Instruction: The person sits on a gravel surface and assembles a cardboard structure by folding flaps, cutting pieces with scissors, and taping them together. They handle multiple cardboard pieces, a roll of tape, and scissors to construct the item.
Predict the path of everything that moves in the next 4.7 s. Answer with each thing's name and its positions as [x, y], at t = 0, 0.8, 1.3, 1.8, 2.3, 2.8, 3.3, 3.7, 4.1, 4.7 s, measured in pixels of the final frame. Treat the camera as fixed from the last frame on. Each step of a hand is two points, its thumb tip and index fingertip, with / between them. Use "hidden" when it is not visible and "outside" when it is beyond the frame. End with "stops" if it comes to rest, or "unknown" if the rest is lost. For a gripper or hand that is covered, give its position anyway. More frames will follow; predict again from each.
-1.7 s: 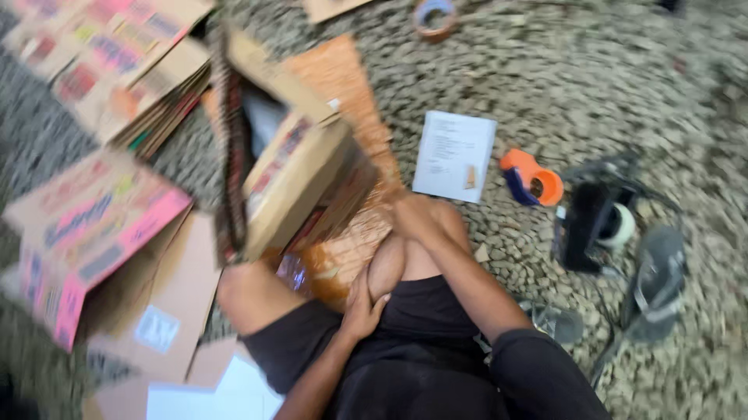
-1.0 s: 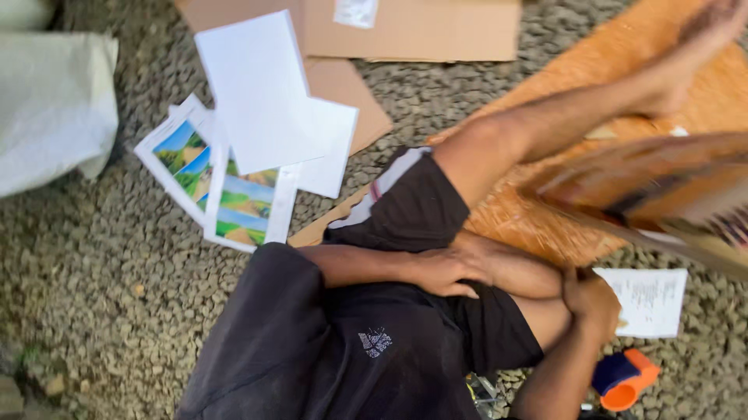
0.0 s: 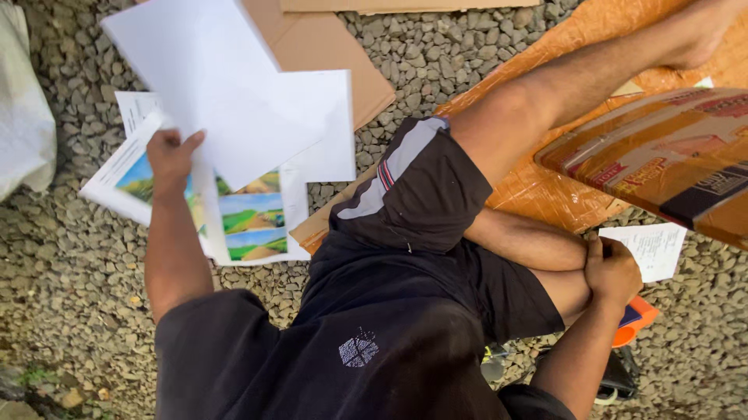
large brown cardboard sheet: [310, 47] [310, 47] [310, 47] [310, 47] [252, 13] [196, 12] [540, 100] [559, 235] [653, 187] outside
blank white paper sheet: [210, 82] [184, 118] stops
paper printed with landscape pictures: [140, 181] hidden hidden hidden [139, 220] stops
left hand: [218, 101]/[187, 110] [522, 152]/[543, 128] outside [718, 112]/[728, 102] [398, 128]/[388, 68] [350, 92]/[285, 67] outside [651, 85]/[626, 52] [382, 4]/outside [495, 21]/outside
right hand: [589, 212]/[599, 222] outside outside [634, 414]/[643, 415] [630, 316]/[641, 319] [589, 275]/[597, 281] [538, 240]/[562, 216] [520, 289]/[526, 274] [613, 302]/[651, 301] outside

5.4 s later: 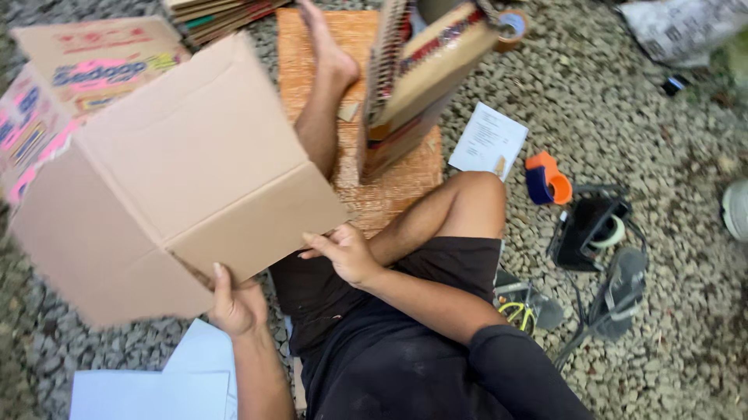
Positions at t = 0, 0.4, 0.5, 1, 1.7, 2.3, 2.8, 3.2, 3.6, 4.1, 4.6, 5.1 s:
large brown cardboard sheet: [175, 187] [172, 180] [184, 193] [198, 227] [171, 170] [153, 186] [161, 201] [156, 204] [200, 214] [234, 235] [238, 232] [228, 226]
yellow-handled scissors: [519, 312] [519, 312] [519, 312] [519, 312] [517, 334] [401, 240] [333, 192] [317, 213] [343, 243] [365, 309] [345, 294] [343, 292]
left hand: [214, 253]/[184, 227] [193, 246]/[143, 234] [189, 248]/[137, 238] [165, 238]/[112, 216] [171, 218]/[110, 198] [158, 256]/[110, 230] [171, 269]/[136, 236] [164, 270]/[154, 242] [202, 254]/[194, 243] [189, 260]/[171, 244] [192, 259]/[170, 241] [193, 253]/[175, 238]
right hand: [294, 222]/[283, 214] [423, 233]/[419, 228] [471, 235]/[472, 236] [536, 322]/[547, 327] [496, 331]/[509, 334] [379, 262]/[381, 238] [298, 217]/[303, 195] [274, 224]/[288, 207] [314, 259]/[323, 249] [376, 330]/[370, 314] [351, 320]/[348, 305] [340, 310]/[362, 308]

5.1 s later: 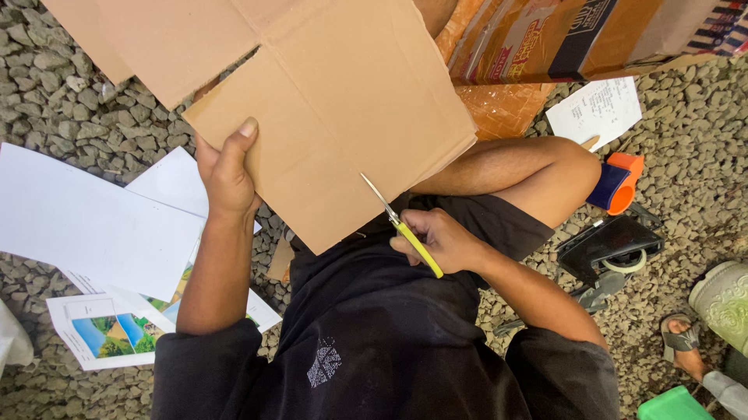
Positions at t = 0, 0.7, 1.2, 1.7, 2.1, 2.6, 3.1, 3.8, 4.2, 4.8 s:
large brown cardboard sheet: [304, 82] [307, 91] [323, 100] [323, 104] [337, 109] [336, 119] [330, 123] [320, 113] [314, 109] [304, 108]
yellow-handled scissors: [401, 226] [398, 222] [462, 274] [435, 246] [419, 236] [416, 237] [411, 235] [410, 226] [406, 224] [395, 211]
left hand: [252, 104]/[223, 59] [276, 129]/[261, 96] [313, 154]/[317, 137] [310, 165]/[316, 148] [320, 170]/[324, 156] [334, 183]/[336, 168] [339, 193]/[338, 174] [351, 201]/[358, 188] [354, 208]/[359, 195] [356, 219]/[363, 204]
right hand: [387, 241]/[405, 245] [375, 234]/[378, 231] [458, 296]/[465, 287] [430, 259]/[445, 274] [412, 244]/[428, 268] [406, 252]/[422, 260] [403, 253]/[417, 255] [387, 242]/[411, 243] [384, 237]/[406, 241] [371, 224]/[395, 232]

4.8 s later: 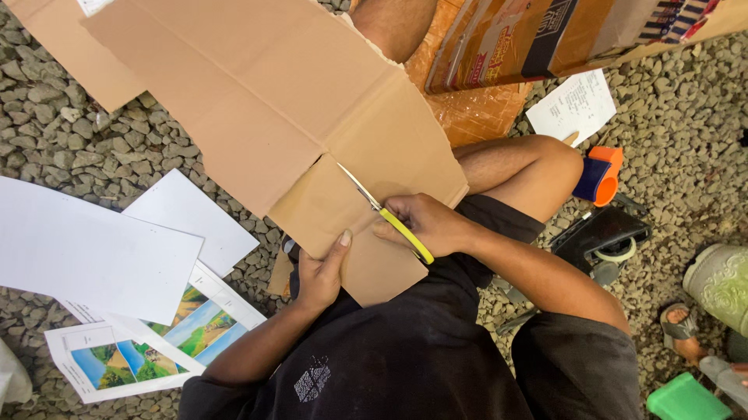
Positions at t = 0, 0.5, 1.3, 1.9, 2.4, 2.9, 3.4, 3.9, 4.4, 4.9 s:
large brown cardboard sheet: [292, 123] [275, 116] [181, 148] [179, 154] [151, 158] stops
small cardboard piece with color squares: hidden hidden [193, 278] [186, 293] [98, 348] [235, 279] [443, 199] [524, 214] [593, 208] [617, 142]
yellow-handled scissors: [386, 213] [365, 199] [290, 234] [255, 218] [232, 251] [441, 246] [554, 247] [588, 252] stops
left hand: [349, 224]/[355, 210] [345, 224]/[351, 209] [196, 260]/[196, 235] [189, 277]/[201, 257] [101, 340]/[100, 303] [272, 220]/[268, 192] [455, 208]/[454, 187] [510, 230]/[515, 200] [526, 118]/outside [528, 131]/[625, 25]
right hand: [364, 228]/[387, 235] [338, 215]/[362, 221] [282, 239]/[308, 249] [237, 223]/[278, 238] [221, 268]/[239, 273] [403, 247]/[401, 242] [532, 231]/[540, 240] [514, 231]/[525, 215] [589, 241]/[610, 240] [606, 182]/[617, 163]

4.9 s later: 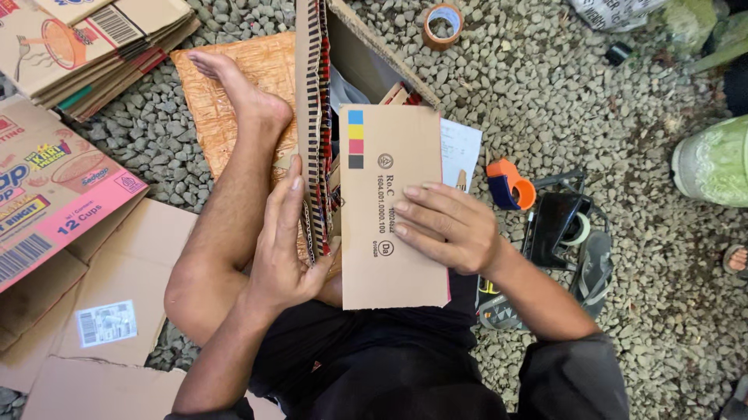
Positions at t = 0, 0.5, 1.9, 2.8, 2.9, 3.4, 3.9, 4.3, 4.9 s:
small cardboard piece with color squares: [393, 208] [380, 206] [392, 251] [365, 204] [365, 194] [370, 180] [366, 178] [351, 180] [287, 247]
left hand: [335, 239]/[296, 177] [316, 252]/[286, 188] [361, 291]/[366, 268] [337, 250]/[349, 233] [328, 266]/[332, 249] [290, 240]/[282, 188] [315, 291]/[316, 262] [318, 272]/[339, 281] [256, 317]/[273, 299]
right hand: [412, 235]/[401, 222] [395, 236]/[387, 226] [479, 230]/[492, 212] [415, 231]/[392, 212] [393, 219]/[376, 195] [394, 205]/[383, 188] [390, 203]/[381, 186] [453, 209]/[442, 200] [485, 280]/[495, 276]

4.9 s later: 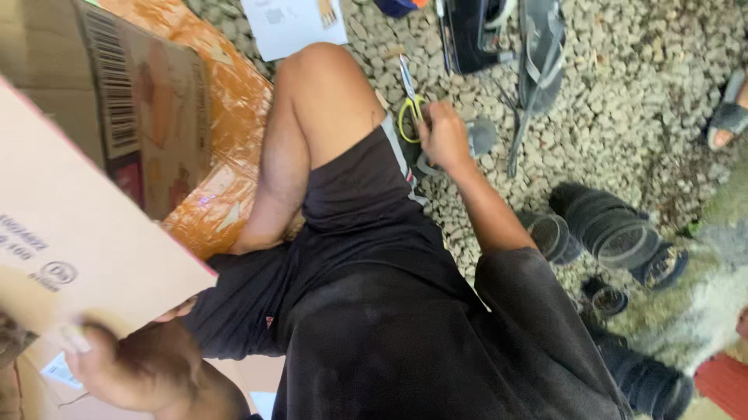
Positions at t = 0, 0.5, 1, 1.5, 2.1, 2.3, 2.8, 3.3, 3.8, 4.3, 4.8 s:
small cardboard piece with color squares: [82, 233] [70, 89] [69, 83] [111, 119] [104, 114] [99, 111] [194, 124] outside [86, 78] [173, 125] [218, 141]
yellow-handled scissors: [410, 105] [403, 81] [436, 51] outside outside outside outside [341, 150] [328, 167] [339, 171] [350, 171]
left hand: [91, 338]/[121, 295] [129, 247]/[152, 215] [161, 228]/[198, 203] [155, 271]/[177, 242] [149, 257]/[166, 235] [144, 253]/[160, 230] [200, 208]/[202, 191] [101, 141]/[71, 124] [215, 148]/[200, 136] [266, 170]/[263, 153] [268, 174]/[276, 156]
right hand: [413, 109]/[421, 98] [384, 100]/[410, 80] [427, 83]/[399, 49] outside outside outside outside [349, 201]/[323, 131] [326, 228]/[316, 156] [328, 215]/[328, 174] [334, 222]/[334, 177]

